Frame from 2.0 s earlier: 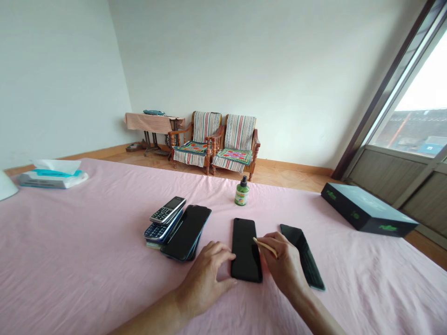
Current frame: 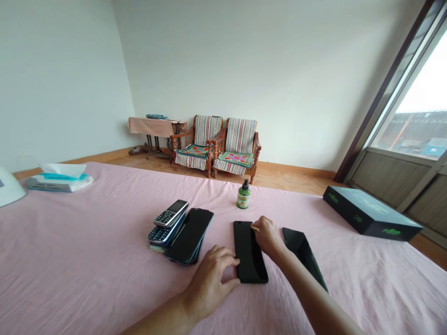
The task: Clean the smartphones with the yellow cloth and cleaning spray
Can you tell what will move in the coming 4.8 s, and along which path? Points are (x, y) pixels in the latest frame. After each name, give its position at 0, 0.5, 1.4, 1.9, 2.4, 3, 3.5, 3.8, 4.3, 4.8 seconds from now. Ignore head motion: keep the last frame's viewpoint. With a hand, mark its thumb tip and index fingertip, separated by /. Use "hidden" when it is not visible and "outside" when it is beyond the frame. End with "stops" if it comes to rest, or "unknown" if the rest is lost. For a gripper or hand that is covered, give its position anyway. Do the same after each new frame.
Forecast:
yellow cloth: (255, 228) (264, 260) (259, 274) (250, 272) (250, 272) (258, 270) (264, 267) (248, 270) (271, 267) (266, 264)
left hand: (238, 286)/(243, 268) (237, 285)/(244, 269) (239, 285)/(242, 268) (229, 275)/(243, 266) (225, 275)/(244, 266) (225, 276)/(243, 268) (225, 277)/(244, 268) (226, 274)/(244, 267) (224, 278)/(242, 273) (240, 288)/(246, 263)
right hand: (260, 229)/(254, 235) (269, 260)/(262, 271) (262, 290)/(250, 291) (252, 293)/(244, 297) (251, 294)/(238, 294) (266, 284)/(250, 283) (271, 277)/(256, 274) (249, 290)/(233, 287) (277, 274)/(265, 278) (257, 261)/(254, 262)

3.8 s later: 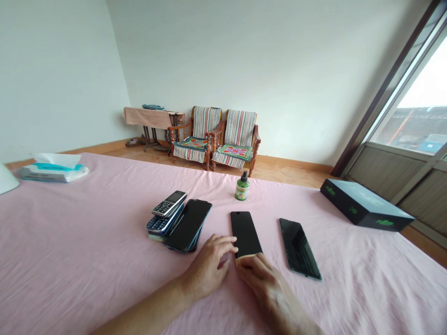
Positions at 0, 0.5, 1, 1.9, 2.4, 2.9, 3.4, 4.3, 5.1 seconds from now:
dark smartphone with glossy blue back: (245, 238) (245, 238) (243, 237) (239, 235) (239, 237) (237, 239) (239, 236) (234, 238) (235, 236)
yellow cloth: (245, 258) (267, 255) (262, 252) (265, 254) (261, 213) (251, 232) (238, 264) (251, 228) (245, 253)
left hand: (223, 262)/(241, 255) (221, 265)/(239, 261) (237, 274)/(243, 251) (233, 261)/(238, 251) (230, 260)/(236, 262) (229, 260)/(236, 260) (231, 258)/(230, 266) (228, 256)/(232, 261) (225, 251)/(228, 255)
right hand: (246, 276)/(230, 274) (273, 262)/(261, 266) (254, 250)/(251, 250) (258, 236)/(253, 237) (259, 211)/(251, 210) (251, 232)/(237, 224) (234, 265)/(219, 257) (252, 227)/(238, 220) (248, 248)/(236, 242)

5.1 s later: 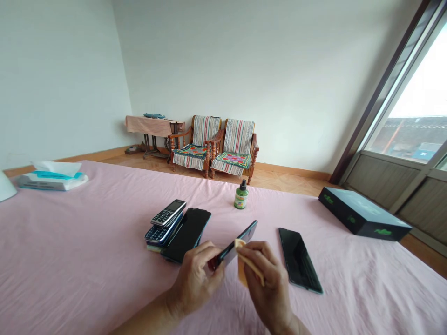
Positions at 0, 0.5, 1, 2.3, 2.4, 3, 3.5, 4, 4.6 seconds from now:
dark smartphone with glossy blue back: (235, 246) (238, 248) (243, 242) (236, 244) (237, 244) (237, 244) (237, 244) (235, 251) (237, 256)
yellow cloth: (245, 263) (259, 242) (240, 265) (261, 254) (263, 250) (263, 241) (264, 243) (265, 252) (266, 255)
left hand: (225, 262)/(228, 266) (227, 266)/(231, 269) (226, 260)/(232, 258) (219, 251)/(225, 247) (219, 251)/(225, 246) (222, 253)/(227, 251) (221, 252)/(226, 248) (225, 248)/(223, 253) (236, 274)/(231, 242)
right hand: (247, 259)/(236, 252) (258, 243)/(249, 232) (241, 264)/(228, 250) (265, 239)/(254, 237) (267, 235)/(258, 230) (264, 233)/(253, 231) (264, 232)/(255, 230) (266, 240)/(256, 238) (265, 240)/(260, 234)

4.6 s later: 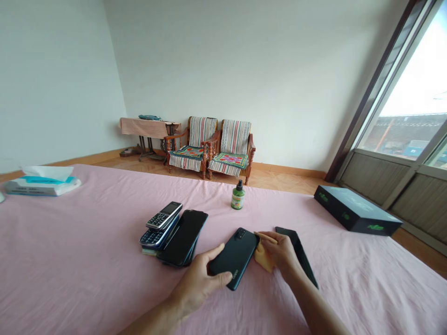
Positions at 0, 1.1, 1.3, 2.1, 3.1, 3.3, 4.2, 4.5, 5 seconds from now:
dark smartphone with glossy blue back: (234, 257) (237, 246) (239, 250) (236, 250) (234, 248) (236, 248) (236, 241) (236, 243) (239, 252)
yellow cloth: (263, 255) (263, 242) (257, 236) (251, 233) (254, 236) (255, 233) (230, 263) (247, 245) (259, 237)
left hand: (233, 275)/(227, 243) (225, 271)/(237, 253) (225, 278)/(242, 259) (224, 274)/(239, 254) (224, 271)/(237, 255) (225, 272)/(238, 255) (228, 266)/(235, 251) (229, 266)/(237, 251) (230, 274)/(242, 260)
right hand: (261, 240)/(257, 234) (265, 232)/(259, 226) (258, 228)/(251, 222) (252, 230)/(242, 222) (255, 227)/(247, 222) (258, 226)/(250, 218) (231, 270)/(216, 260) (254, 242)/(241, 231) (262, 232)/(253, 224)

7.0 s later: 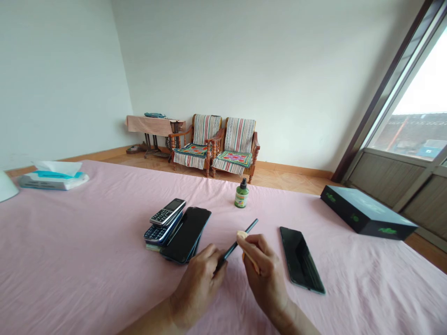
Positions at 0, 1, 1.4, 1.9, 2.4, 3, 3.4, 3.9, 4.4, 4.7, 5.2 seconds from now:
yellow cloth: (247, 246) (249, 244) (242, 248) (249, 248) (242, 249) (256, 246) (251, 243) (252, 248) (254, 244) (253, 247) (252, 248)
left hand: (224, 262)/(231, 268) (224, 249)/(228, 242) (227, 251)/(231, 247) (230, 254)/(234, 248) (230, 253)/(235, 247) (226, 249)/(230, 243) (227, 252)/(231, 246) (227, 253)/(232, 247) (229, 254)/(233, 247) (229, 255)/(234, 249) (232, 256)/(237, 250)
right hand: (248, 251)/(235, 237) (246, 278)/(234, 254) (237, 280)/(226, 254) (242, 275)/(233, 254) (241, 276)/(230, 255) (251, 263)/(238, 252) (252, 270)/(239, 254) (244, 277)/(231, 258) (247, 271)/(237, 253) (242, 275)/(232, 256) (242, 275)/(231, 257)

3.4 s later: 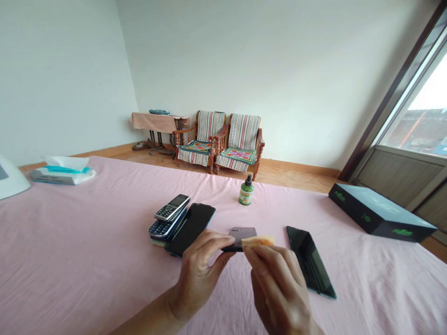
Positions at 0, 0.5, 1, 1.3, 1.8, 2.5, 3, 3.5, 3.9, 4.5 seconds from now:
dark smartphone with glossy blue back: (240, 237) (242, 237) (240, 236) (243, 237) (244, 236) (249, 254) (245, 266) (245, 260) stops
yellow cloth: (258, 241) (259, 246) (261, 243) (259, 245) (259, 246) (286, 243) (249, 261) (245, 229) (244, 238) (244, 231)
left hand: (232, 250)/(237, 243) (233, 251)/(238, 244) (235, 252)/(238, 244) (235, 252)/(240, 247) (237, 254)/(243, 248) (241, 276)/(246, 275) (238, 308)/(241, 289) (234, 299)/(242, 285) (237, 300)/(241, 285) (239, 301)/(241, 285)
right hand: (259, 269)/(245, 252) (251, 276)/(237, 256) (254, 269)/(243, 251) (248, 273)/(238, 254) (248, 274)/(236, 255) (284, 240)/(274, 236) (260, 268)/(241, 272) (252, 233)/(241, 232) (252, 246)/(241, 250) (249, 236)/(242, 241)

